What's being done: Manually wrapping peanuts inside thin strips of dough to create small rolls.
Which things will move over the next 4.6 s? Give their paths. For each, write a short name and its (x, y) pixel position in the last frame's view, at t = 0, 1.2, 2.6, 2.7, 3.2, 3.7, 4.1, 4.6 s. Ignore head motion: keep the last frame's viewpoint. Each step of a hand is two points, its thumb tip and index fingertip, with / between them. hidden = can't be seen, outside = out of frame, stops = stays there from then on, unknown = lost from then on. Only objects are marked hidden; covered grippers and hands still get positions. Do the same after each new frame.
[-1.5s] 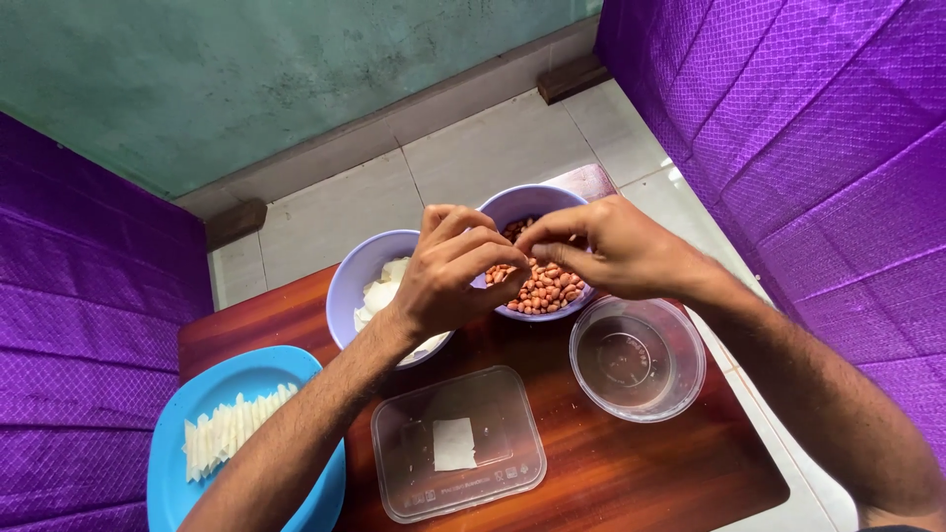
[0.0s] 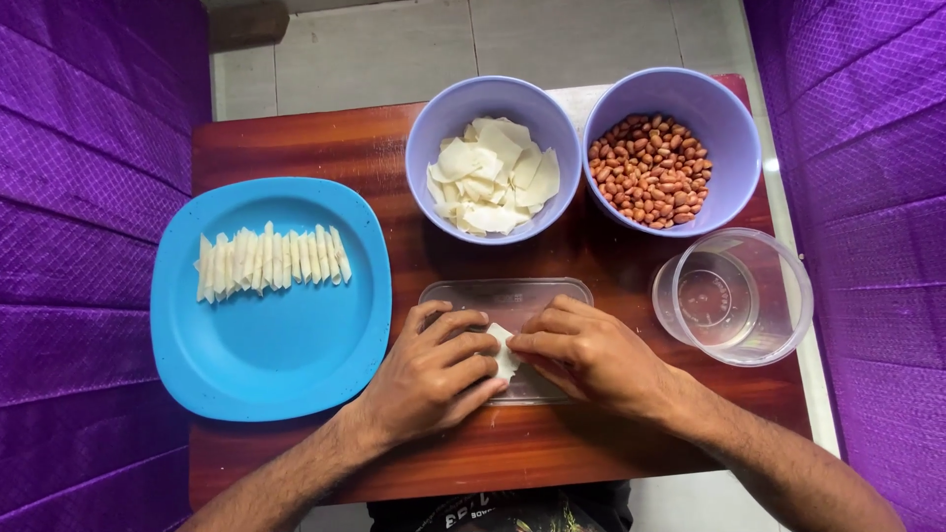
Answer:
thin white dough wrapper: (503, 352) (503, 336) (500, 331) (500, 330) stops
left hand: (507, 374)/(487, 372) (501, 364)/(492, 367) (493, 357)/(495, 352) stops
right hand: (522, 358)/(508, 345) (511, 374)/(510, 368) (515, 360)/(507, 362) (516, 359)/(508, 359) (517, 357)/(509, 353) (514, 358)/(503, 351) (516, 357)/(510, 357) (521, 355)/(507, 349)

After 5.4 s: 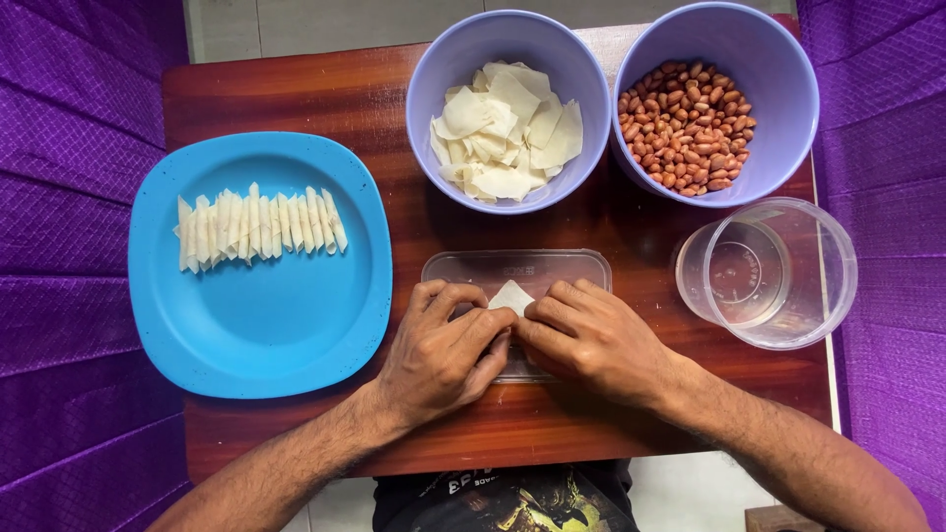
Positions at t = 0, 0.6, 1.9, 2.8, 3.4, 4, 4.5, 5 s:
left hand: (503, 329)/(514, 321) (500, 328)/(512, 324) (506, 325)/(509, 326) (509, 322)/(507, 323) (512, 317)/(510, 322) stops
right hand: (523, 334)/(522, 330) (524, 329)/(521, 324) (521, 327)/(522, 323) (529, 321)/(529, 321) (526, 318)/(526, 320) (532, 310)/(530, 317) (530, 314)/(527, 314) (533, 310)/(526, 310)

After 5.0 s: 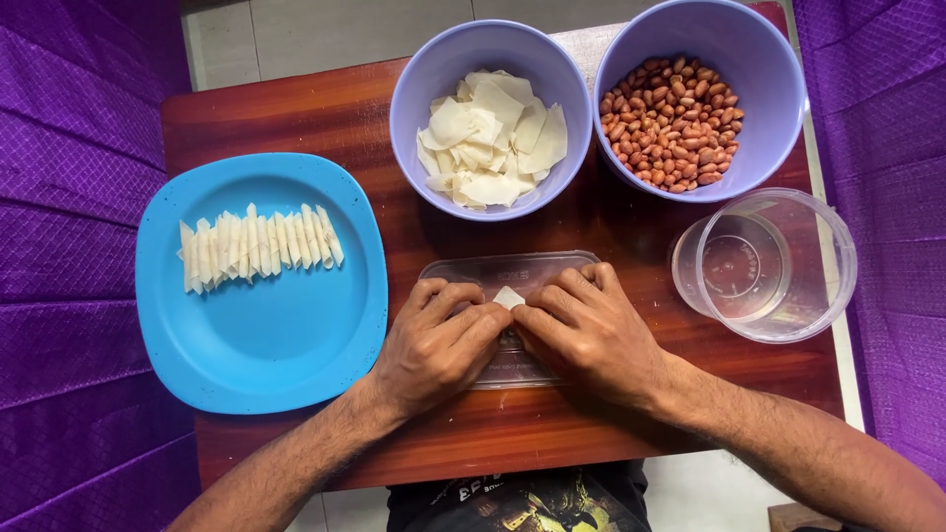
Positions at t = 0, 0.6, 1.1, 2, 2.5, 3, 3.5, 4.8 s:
thin white dough wrapper: (508, 300) (510, 294) (509, 295) (511, 292) (510, 298) (510, 296) (523, 290) (525, 327)
left hand: (503, 314)/(505, 319) (498, 311)/(514, 306) (503, 307)/(508, 303) (504, 305)/(506, 300) (505, 305)/(505, 300) (505, 305)/(505, 300) (525, 328)/(520, 309) (529, 336)/(530, 338)
right hand: (525, 314)/(518, 314) (522, 310)/(518, 308) (523, 307)/(516, 303) (527, 304)/(521, 302) (526, 302)/(521, 300) (527, 306)/(521, 301) (543, 298)/(551, 286) (657, 352)/(749, 292)

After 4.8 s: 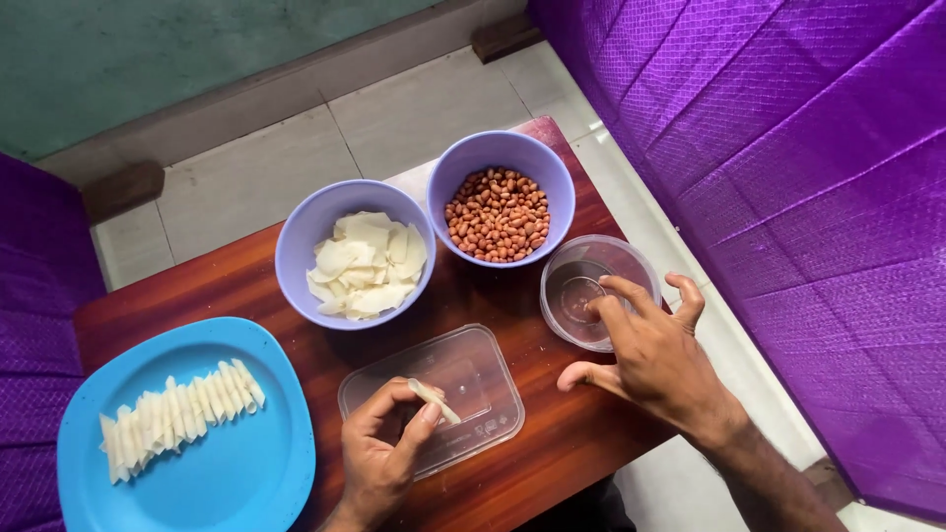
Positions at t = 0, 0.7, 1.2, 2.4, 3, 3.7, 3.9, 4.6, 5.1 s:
thin white dough wrapper: (433, 400) (391, 391) (377, 401) (385, 402) (371, 410) (393, 389) (401, 393) (399, 391) (378, 392)
left hand: (437, 406)/(442, 408) (392, 395)/(403, 399) (385, 402)/(390, 414) (391, 407)/(397, 412) (380, 403)/(372, 418) (392, 394)/(395, 382) (404, 398)/(403, 387) (409, 398)/(407, 388) (384, 395)/(386, 393)
right hand: (555, 384)/(597, 313) (572, 306)/(559, 316) (413, 431)/(412, 424) (428, 419)/(436, 422) (415, 358)/(415, 354) (413, 360)/(395, 341) (411, 380)/(392, 359) (410, 387)/(395, 355) (408, 369)/(407, 362)

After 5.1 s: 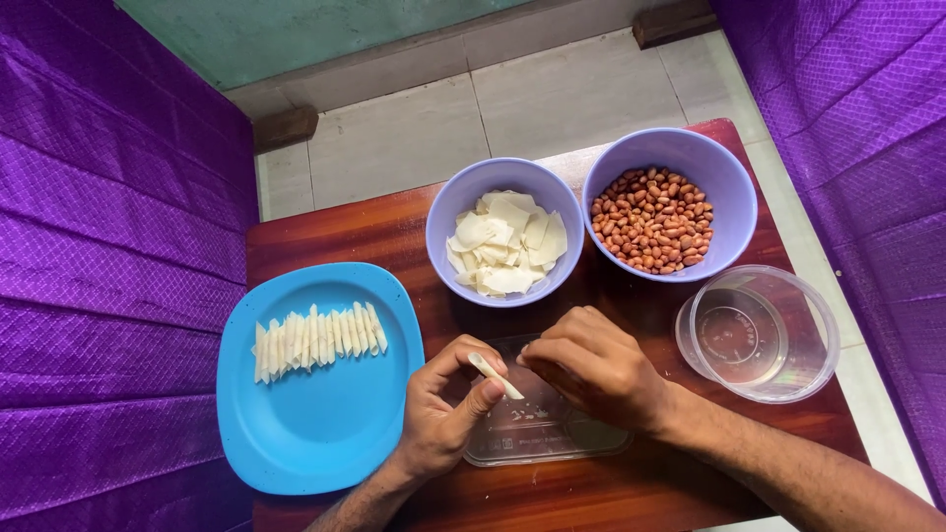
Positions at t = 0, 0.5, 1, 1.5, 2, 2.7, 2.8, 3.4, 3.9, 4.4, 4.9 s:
thin white dough wrapper: (495, 375) (500, 375) (509, 371) (511, 376) (504, 381) (507, 370) (509, 371) (505, 373) (503, 372) (528, 357) (533, 365)
left hand: (502, 382)/(501, 378) (505, 381)/(508, 372) (510, 381)/(499, 332) (526, 393)/(510, 337) (517, 388)/(510, 377) (514, 382)/(506, 364) (515, 383)/(507, 365) (518, 380)/(510, 358) (513, 378)/(503, 359) (502, 371)/(489, 365) (510, 381)/(499, 377)
right hand: (527, 361)/(528, 353) (529, 369)/(517, 354) (524, 370)/(506, 336) (522, 378)/(505, 352) (526, 349)/(518, 340) (513, 384)/(523, 325) (512, 383)/(533, 337) (529, 385)/(539, 378) (523, 379)/(533, 363) (538, 363)/(550, 310) (537, 372)/(545, 314)

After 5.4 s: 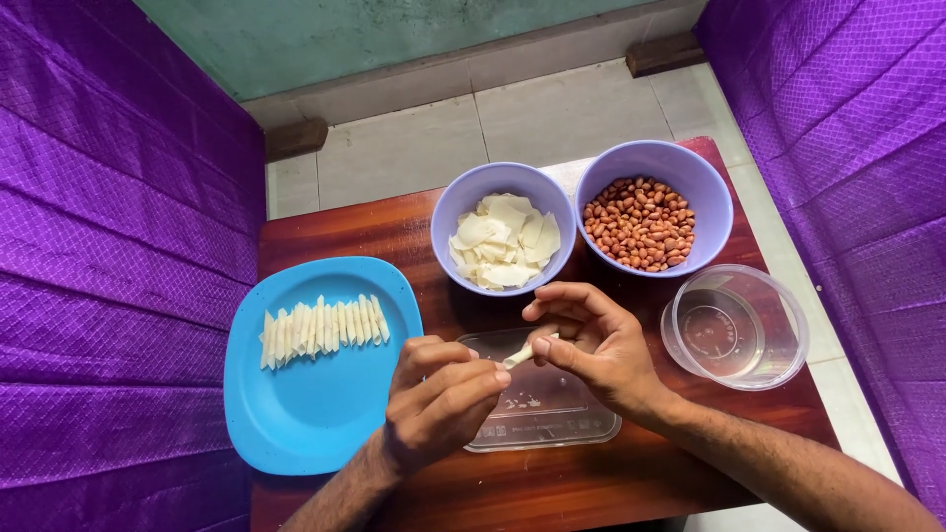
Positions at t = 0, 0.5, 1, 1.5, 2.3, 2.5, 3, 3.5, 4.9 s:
thin white dough wrapper: (526, 353) (527, 360) (527, 357) (528, 353) (518, 372) (502, 360) (508, 361) (520, 369) (527, 355)
left hand: (499, 376)/(503, 377) (509, 382)/(511, 376) (518, 385)/(502, 381) (506, 371)/(496, 368) (521, 375)/(508, 356) (500, 368)/(481, 342) (502, 366)/(496, 354) (517, 374)/(507, 360) (507, 373)/(482, 340)
right hand: (538, 346)/(537, 299) (530, 356)/(528, 318) (535, 350)/(533, 315) (534, 350)/(534, 314) (524, 381)/(525, 327) (546, 339)/(534, 320) (551, 377)/(529, 383) (536, 364)/(553, 396) (528, 365)/(521, 352)

